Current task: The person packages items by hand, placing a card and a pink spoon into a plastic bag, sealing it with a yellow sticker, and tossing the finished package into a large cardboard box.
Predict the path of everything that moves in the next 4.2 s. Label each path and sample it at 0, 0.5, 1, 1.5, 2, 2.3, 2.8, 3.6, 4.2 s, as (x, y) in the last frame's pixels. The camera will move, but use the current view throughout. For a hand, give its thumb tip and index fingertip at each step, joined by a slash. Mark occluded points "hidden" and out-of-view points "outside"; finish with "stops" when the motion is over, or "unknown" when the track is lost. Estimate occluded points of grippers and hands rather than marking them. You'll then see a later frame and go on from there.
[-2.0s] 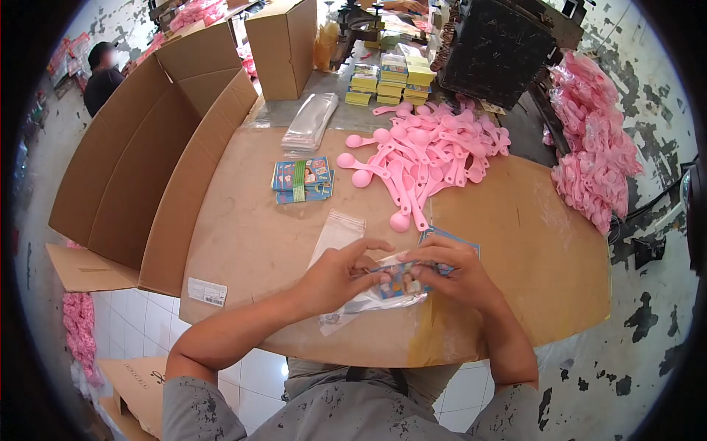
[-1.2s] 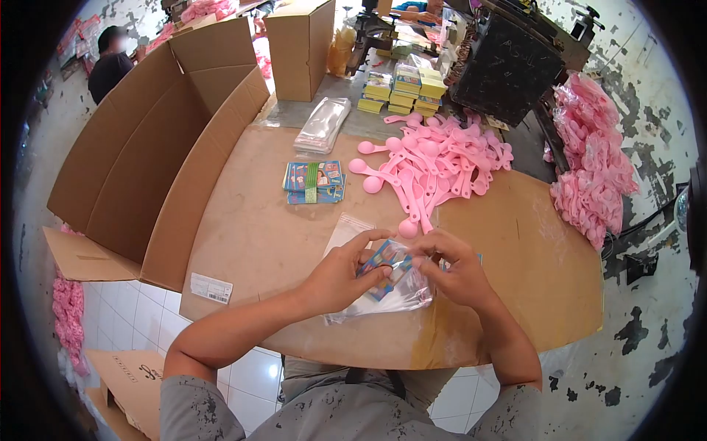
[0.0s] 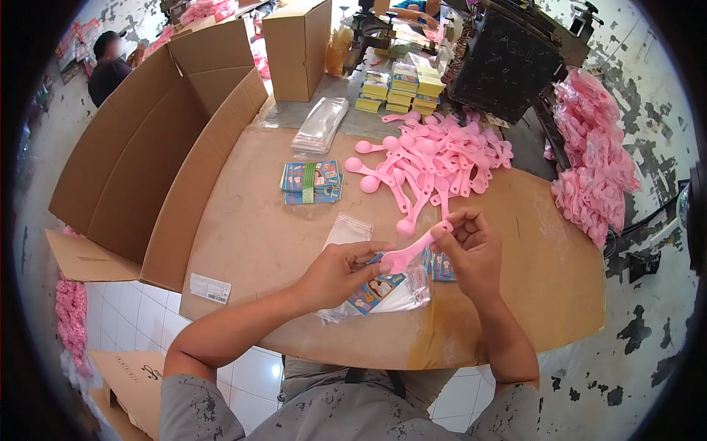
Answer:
blue picture card with yellow back: (376, 288) (363, 307) (401, 295) (382, 308) (388, 301) (392, 298) (396, 283) (404, 287) (390, 260)
clear plastic bag: (370, 290) (366, 303) (394, 287) (380, 302) (388, 298) (393, 294) (396, 284) (403, 289) (388, 264)
pink plastic spoon: (415, 249) (361, 310) (363, 316) (364, 323) (376, 317) (383, 314) (394, 308) (398, 313) (385, 296)
left hand: (386, 269)/(393, 251) (388, 279)/(401, 263) (389, 285)/(406, 257) (381, 286)/(392, 251) (379, 274)/(392, 251) (384, 268)/(392, 246) (383, 258)/(392, 239) (384, 269)/(393, 259) (374, 263)/(372, 256)
right hand: (438, 231)/(444, 215) (404, 281)/(398, 270) (413, 267)/(418, 251) (402, 265)/(403, 252) (566, 244)/(564, 234) (571, 260)/(575, 241) (411, 275)/(405, 255) (427, 267)/(417, 260) (431, 265)/(424, 249)

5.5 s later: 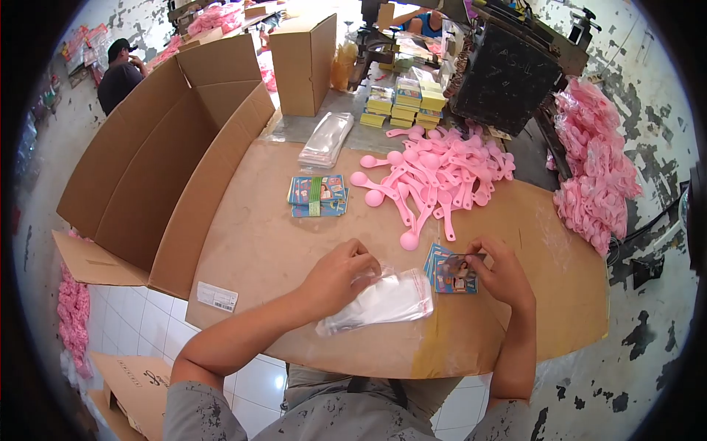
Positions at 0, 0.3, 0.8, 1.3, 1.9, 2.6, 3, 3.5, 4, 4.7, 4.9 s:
blue picture card with yellow back: (456, 276) (412, 298) (405, 308) (420, 286) (407, 295) (377, 291) (374, 282) (359, 318) (359, 330) (384, 315) (378, 323)
clear plastic bag: (373, 291) (365, 299) (361, 296) (364, 283) (372, 301) (368, 297) (365, 292) (370, 308) (370, 320) (385, 305) (381, 311)
pink plastic spoon: (447, 216) (447, 216) (447, 216) (447, 216) (447, 216) (446, 211) (441, 246) (406, 281) (369, 317) hidden hidden
left hand: (372, 282)/(376, 269) (381, 279)/(386, 265) (373, 262)/(373, 255) (375, 263)/(377, 251) (393, 290)/(401, 270) (387, 281)/(395, 262) (382, 270)/(388, 252) (391, 286)/(397, 278) (392, 295)/(407, 282) (387, 288)/(398, 254) (390, 297)/(398, 251)
right hand: (471, 260)/(471, 252) (421, 291)/(416, 282) (411, 301)/(400, 288) (425, 283)/(421, 269) (415, 281)/(410, 270) (449, 226)/(456, 220) (457, 248)/(452, 240) (420, 279)/(410, 235) (411, 304)/(399, 284) (428, 259)/(429, 242) (413, 266)/(411, 254)

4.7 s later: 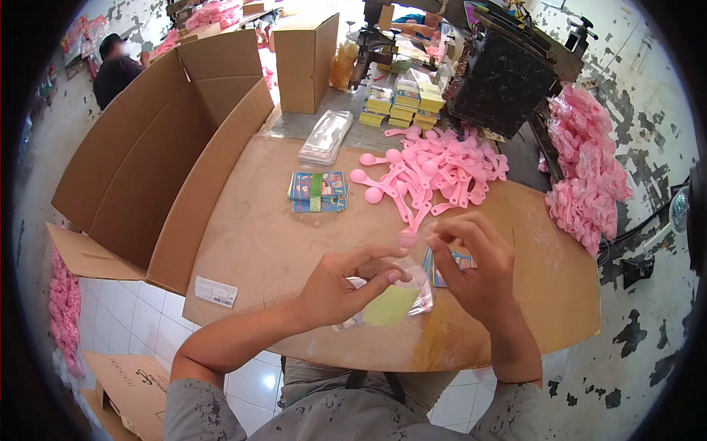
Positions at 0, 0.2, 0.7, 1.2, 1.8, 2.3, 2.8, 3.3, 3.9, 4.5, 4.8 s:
blue picture card with yellow back: (390, 305) (385, 314) (385, 307) (393, 289) (394, 291) (401, 294) (400, 290) (404, 281) hidden hidden hidden
clear plastic bag: (390, 297) (387, 302) (387, 297) (394, 287) (394, 286) (402, 291) (400, 288) (404, 278) hidden hidden hidden
blue picture card with yellow back: (453, 268) (453, 268) (453, 268) (453, 268) hidden hidden hidden hidden (454, 272) (419, 288) (411, 297)
left hand: (392, 280)/(403, 247) (394, 288)/(403, 244) (390, 283)/(403, 251) (391, 263)/(399, 258) (385, 267)/(394, 256) (386, 271)/(397, 261) (390, 265)/(400, 254) (388, 276)/(395, 248) (380, 277)/(381, 255) (382, 278)/(385, 265) (376, 270)/(379, 264)
right hand: (432, 251)/(434, 234) (418, 258)/(417, 245) (477, 250)/(480, 248) (561, 264)/(566, 243) (415, 267)/(410, 256) (433, 267)/(423, 259) (424, 262)/(418, 242) (428, 275)/(420, 259) (463, 273)/(463, 256) (434, 285)/(430, 275) (424, 292)/(415, 281)

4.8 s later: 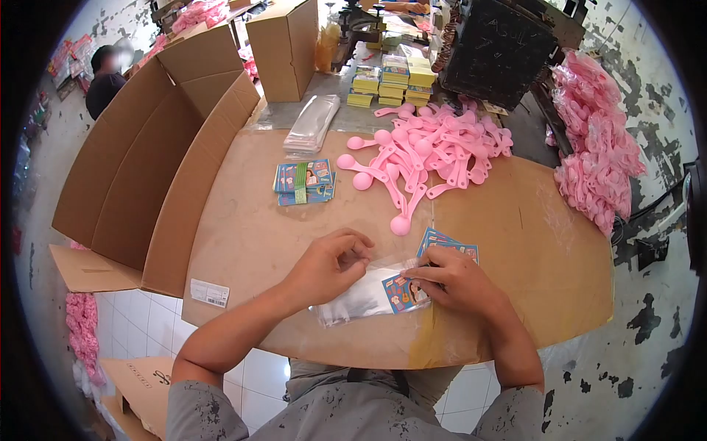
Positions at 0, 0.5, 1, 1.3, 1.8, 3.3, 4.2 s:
blue picture card with yellow back: (405, 291) (405, 293) (403, 289) (410, 271) (414, 264) (389, 281) (363, 286)
clear plastic bag: (359, 291) (354, 295) (352, 300) (355, 296) (359, 296) (374, 292) (361, 289)
pink plastic spoon: (410, 209) (410, 209) (410, 209) (410, 209) (410, 209) (410, 209) (428, 246)
left hand: (364, 264)/(367, 257) (365, 265)/(371, 246) (375, 296)/(377, 273) (378, 291)/(372, 279) (384, 289)/(386, 247) (384, 293)/(394, 244) (379, 281)/(383, 246)
right hand: (418, 286)/(408, 273) (421, 287)/(407, 276) (426, 280)/(411, 270) (435, 266)/(425, 251) (441, 257)/(434, 242) (412, 271)/(412, 255) (453, 243)/(441, 237)

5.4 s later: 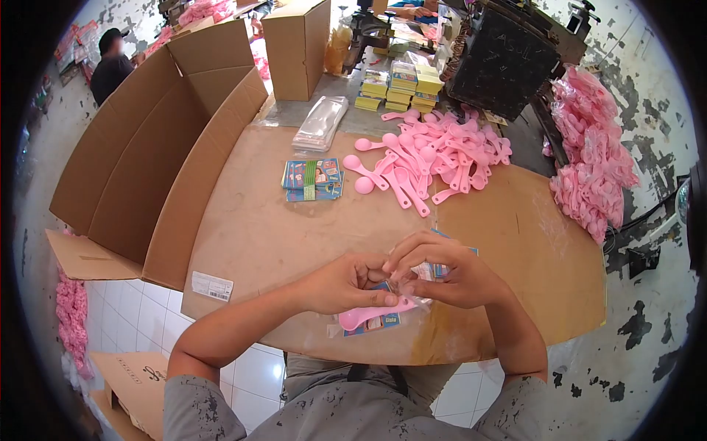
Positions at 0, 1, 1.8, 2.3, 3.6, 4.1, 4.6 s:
blue picture card with yellow back: (371, 318) (383, 303) (385, 299) (393, 286) (403, 278) (400, 264) (182, 110)
clear plastic bag: (376, 312) (383, 295) (385, 294) (393, 284) (403, 278) (400, 266) (182, 110)
pink plastic spoon: (373, 312) hidden hidden hidden (398, 304) (398, 295) (171, 111)
left hand: (396, 300)/(412, 278) (380, 266)/(391, 242) (379, 261)/(389, 227) (379, 251)/(389, 232) (383, 253)/(393, 245) (387, 259)/(395, 239) (362, 227)/(359, 199)
right hand: (406, 291)/(397, 282) (406, 249)/(408, 235) (566, 236)/(566, 220) (419, 275)/(413, 250) (427, 257)/(420, 247) (424, 263)/(414, 237) (458, 257)/(456, 232)

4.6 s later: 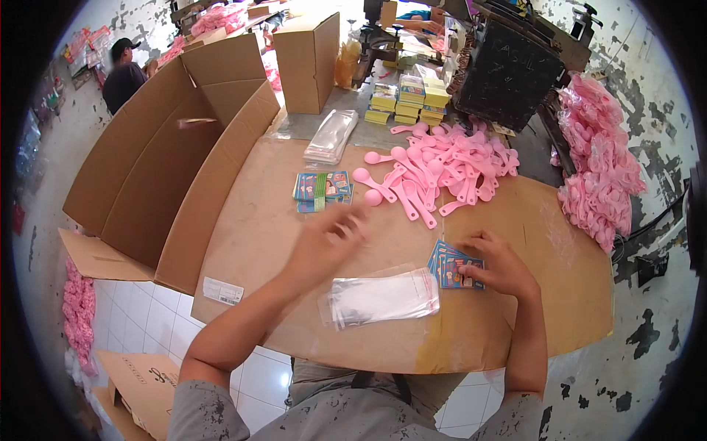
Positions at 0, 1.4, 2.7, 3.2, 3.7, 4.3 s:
blue picture card with yellow back: (463, 273) (417, 289) (383, 311) (384, 311) (381, 299) (374, 300)
clear plastic bag: (381, 295) (385, 295) (387, 296) (389, 295) (379, 290) (366, 300)
left hand: (369, 238)/(367, 211) (398, 286)/(405, 261) (396, 300)/(405, 273) (398, 300)/(409, 269) (392, 285)/(401, 265) (392, 280)/(401, 267)
right hand: (463, 268)/(462, 243) (432, 284)/(423, 260) (411, 304)/(401, 288) (414, 311)/(403, 293) (444, 249)/(448, 236) (429, 215)/(430, 203)

